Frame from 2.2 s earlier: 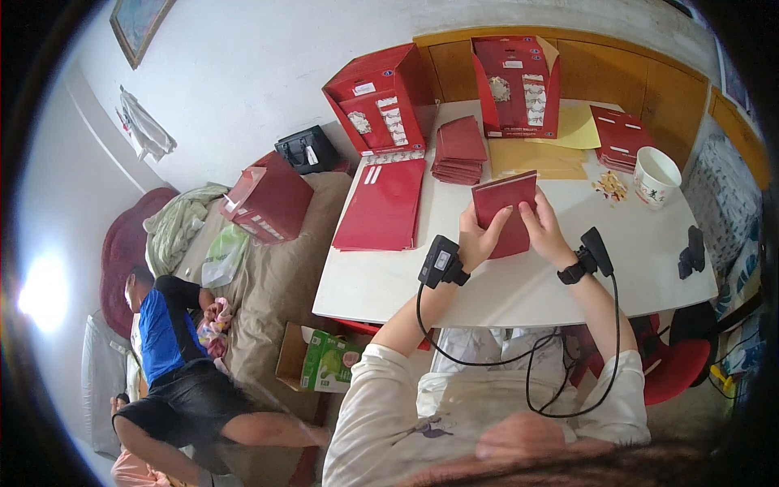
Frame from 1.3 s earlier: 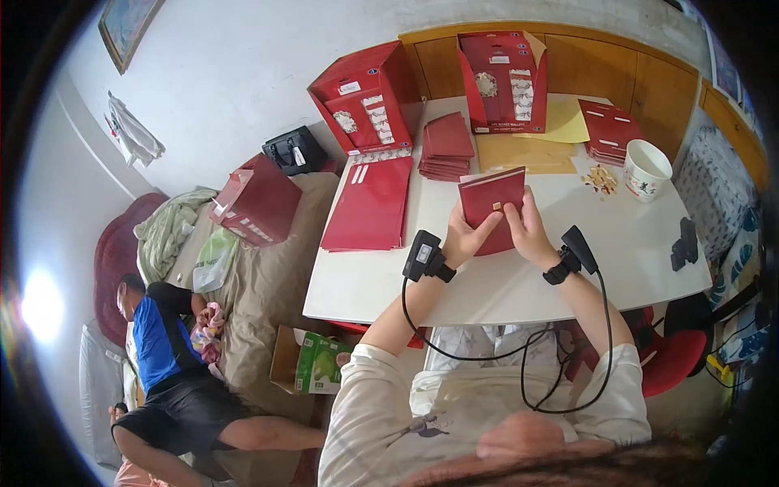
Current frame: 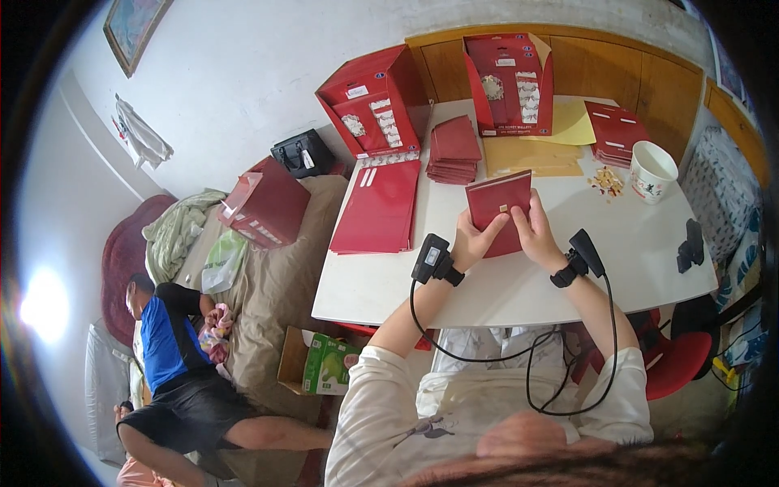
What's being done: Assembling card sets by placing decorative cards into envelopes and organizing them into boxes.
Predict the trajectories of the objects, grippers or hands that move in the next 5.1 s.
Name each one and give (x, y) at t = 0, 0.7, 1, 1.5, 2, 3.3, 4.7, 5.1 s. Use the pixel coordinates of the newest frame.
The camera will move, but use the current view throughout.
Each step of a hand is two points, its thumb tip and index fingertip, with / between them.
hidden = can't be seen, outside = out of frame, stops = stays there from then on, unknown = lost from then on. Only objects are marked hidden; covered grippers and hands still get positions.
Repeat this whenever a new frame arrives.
stack of red cards: (502, 213) (501, 213) (502, 213) (500, 214) (500, 214) (499, 214) (503, 230) (503, 232)

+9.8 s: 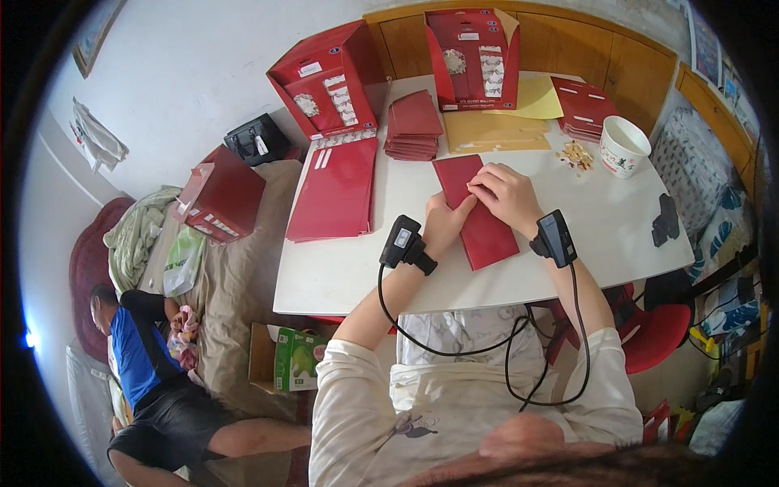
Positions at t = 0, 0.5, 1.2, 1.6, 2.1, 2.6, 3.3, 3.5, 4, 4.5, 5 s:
stack of red cards: (475, 212) (474, 212) (477, 212) (477, 211) (477, 211) (483, 216) (455, 191) (435, 184) (444, 211) stops
white paper tub: (623, 146) (623, 146) (623, 146) (623, 146) (623, 146) (627, 142) (557, 151) (518, 170) (520, 151) stops
left hand: (472, 197)/(470, 196) (472, 199)/(468, 197) (471, 201)/(468, 199) (471, 200)/(467, 199) (471, 200)/(468, 201) (479, 207)/(477, 205) (445, 180)/(445, 180) (425, 177)/(423, 174) (438, 204)/(436, 206) stops
right hand: (477, 185)/(481, 185) (477, 186)/(481, 184) (478, 192)/(480, 190) (477, 185)/(481, 185) (556, 145)/(559, 144) (584, 144)/(585, 140) (572, 192)/(577, 184) (544, 209)/(550, 201) (517, 204)/(522, 186) (517, 208)/(518, 183) (526, 215)/(505, 190)

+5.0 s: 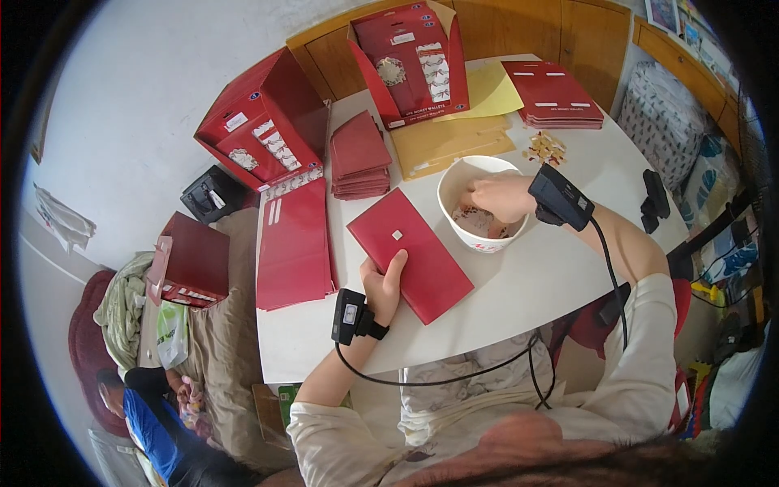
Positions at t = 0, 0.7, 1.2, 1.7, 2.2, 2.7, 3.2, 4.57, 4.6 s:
round floral paper decoration: hidden hidden (484, 193) (491, 314) (485, 246) (482, 238) (405, 243) stops
right hand: (500, 233)/(472, 209) (484, 223)/(485, 195) (487, 201)/(475, 176) (489, 306)/(488, 294) (487, 240)/(482, 226) (492, 229)/(504, 223) (421, 235)/(430, 232) (422, 266)/(432, 237) (422, 266)/(432, 237)

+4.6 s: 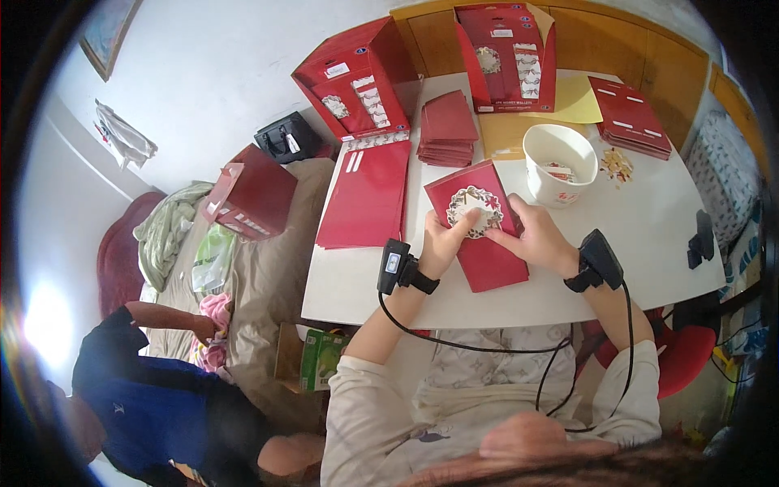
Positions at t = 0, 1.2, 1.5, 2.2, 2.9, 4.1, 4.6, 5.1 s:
stack of red cards: (478, 226) (490, 230) (493, 238) (502, 240) stops
left hand: (475, 210)/(477, 204) (480, 220)/(482, 211) (485, 226)/(488, 216) (490, 225)/(494, 218) stops
right hand: (491, 234)/(505, 211) (496, 210)/(494, 201) (498, 216)/(495, 210) (501, 219)/(501, 216) (502, 218)/(505, 217) (503, 218)/(503, 215) (502, 222)/(503, 218) (505, 214)/(511, 212)

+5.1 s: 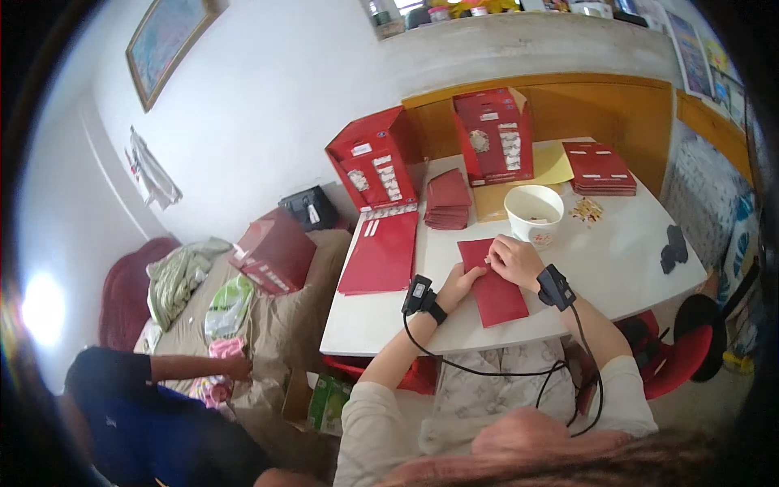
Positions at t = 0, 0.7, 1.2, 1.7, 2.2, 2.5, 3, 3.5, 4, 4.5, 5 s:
round floral paper decoration: hidden hidden hidden hidden hidden hidden hidden hidden (536, 213) (535, 197) (511, 208)
right hand: (493, 258)/(498, 255) (589, 203)/(592, 206) (590, 197)/(588, 200) (588, 198)/(588, 197) (536, 216)/(544, 209) (532, 248)/(539, 227) (534, 246)/(541, 224) (536, 225)/(537, 220) (539, 207)/(546, 205) (544, 193)/(549, 194) (525, 209)/(530, 208)

